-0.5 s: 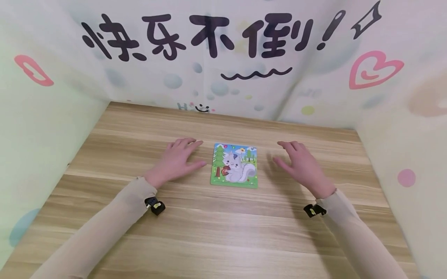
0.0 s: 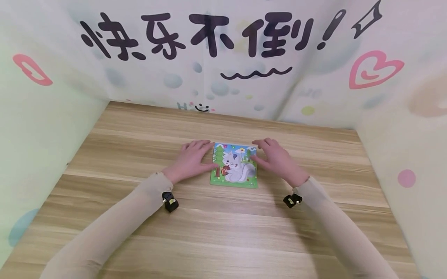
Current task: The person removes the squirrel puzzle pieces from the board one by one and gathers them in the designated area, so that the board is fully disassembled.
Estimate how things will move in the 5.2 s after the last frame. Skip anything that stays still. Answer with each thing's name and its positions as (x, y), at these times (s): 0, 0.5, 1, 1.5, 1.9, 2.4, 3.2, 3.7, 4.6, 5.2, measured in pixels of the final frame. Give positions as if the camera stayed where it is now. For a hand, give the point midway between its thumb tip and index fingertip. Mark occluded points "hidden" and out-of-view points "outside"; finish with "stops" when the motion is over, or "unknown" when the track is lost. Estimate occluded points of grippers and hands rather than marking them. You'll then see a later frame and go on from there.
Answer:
puzzle piece with treetop and sky: (222, 152) (222, 152) (222, 152) (221, 153) (222, 153) (222, 152) (221, 152) (222, 151) (223, 151) (233, 153)
right hand: (251, 151) (228, 153) (224, 152) (221, 153) (223, 155) (221, 154) (220, 154) (220, 154) (223, 153) (235, 155)

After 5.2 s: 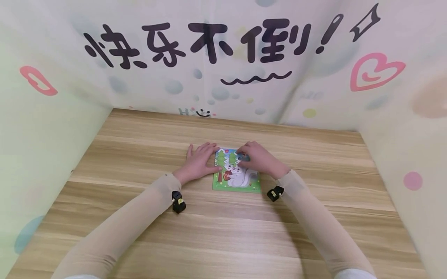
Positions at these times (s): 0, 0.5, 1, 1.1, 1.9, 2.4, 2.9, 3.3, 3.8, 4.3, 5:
puzzle piece with treetop and sky: (234, 157) (253, 158) (273, 160) (276, 160) (279, 157) stops
right hand: (237, 159) (254, 159) (273, 159) (277, 159) (279, 157) (281, 154) (274, 154) (262, 155) (247, 157) (235, 158) (231, 161)

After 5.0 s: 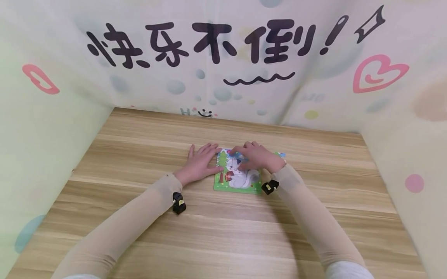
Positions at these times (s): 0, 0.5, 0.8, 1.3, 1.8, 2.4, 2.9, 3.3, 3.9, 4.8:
puzzle piece with squirrel ear and sky: (237, 157) (237, 157) (238, 156) (240, 157) (247, 160) (263, 159) (287, 158) (297, 159) stops
right hand: (233, 161) (233, 162) (233, 161) (235, 161) (245, 161) (264, 160) (288, 158) (297, 160) stops

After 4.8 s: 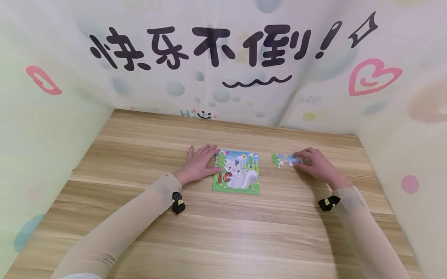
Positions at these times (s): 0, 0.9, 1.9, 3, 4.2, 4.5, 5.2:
puzzle piece with flower and small trees: (250, 161) (250, 161) (250, 162) (250, 162) (260, 161) (274, 160) (303, 159)
right hand: (293, 160) (259, 165) (246, 169) (246, 167) (264, 159) (275, 159) (304, 160)

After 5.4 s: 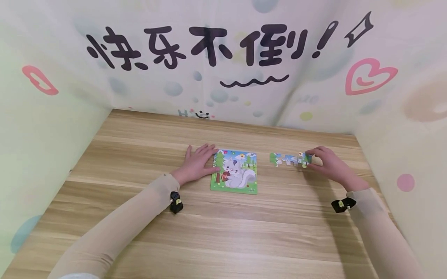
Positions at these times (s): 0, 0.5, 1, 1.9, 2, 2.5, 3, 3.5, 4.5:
right hand: (305, 160) (309, 163) (308, 163) (308, 162) (308, 162) (303, 159) (277, 161) (253, 164) (225, 173)

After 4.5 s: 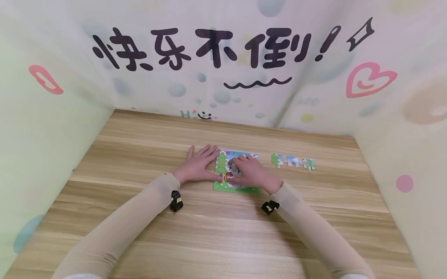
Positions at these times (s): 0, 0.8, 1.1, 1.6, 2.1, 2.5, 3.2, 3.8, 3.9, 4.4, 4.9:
puzzle piece with tree and squirrel cheek: (223, 170) (223, 170) (223, 170) (224, 169) (224, 169) (224, 168) (224, 168) (227, 168) (229, 169) (245, 172) (266, 174)
right hand: (227, 173) (227, 171) (227, 171) (227, 171) (228, 171) (227, 170) (228, 169) (230, 171) (232, 171) (248, 175) (267, 176)

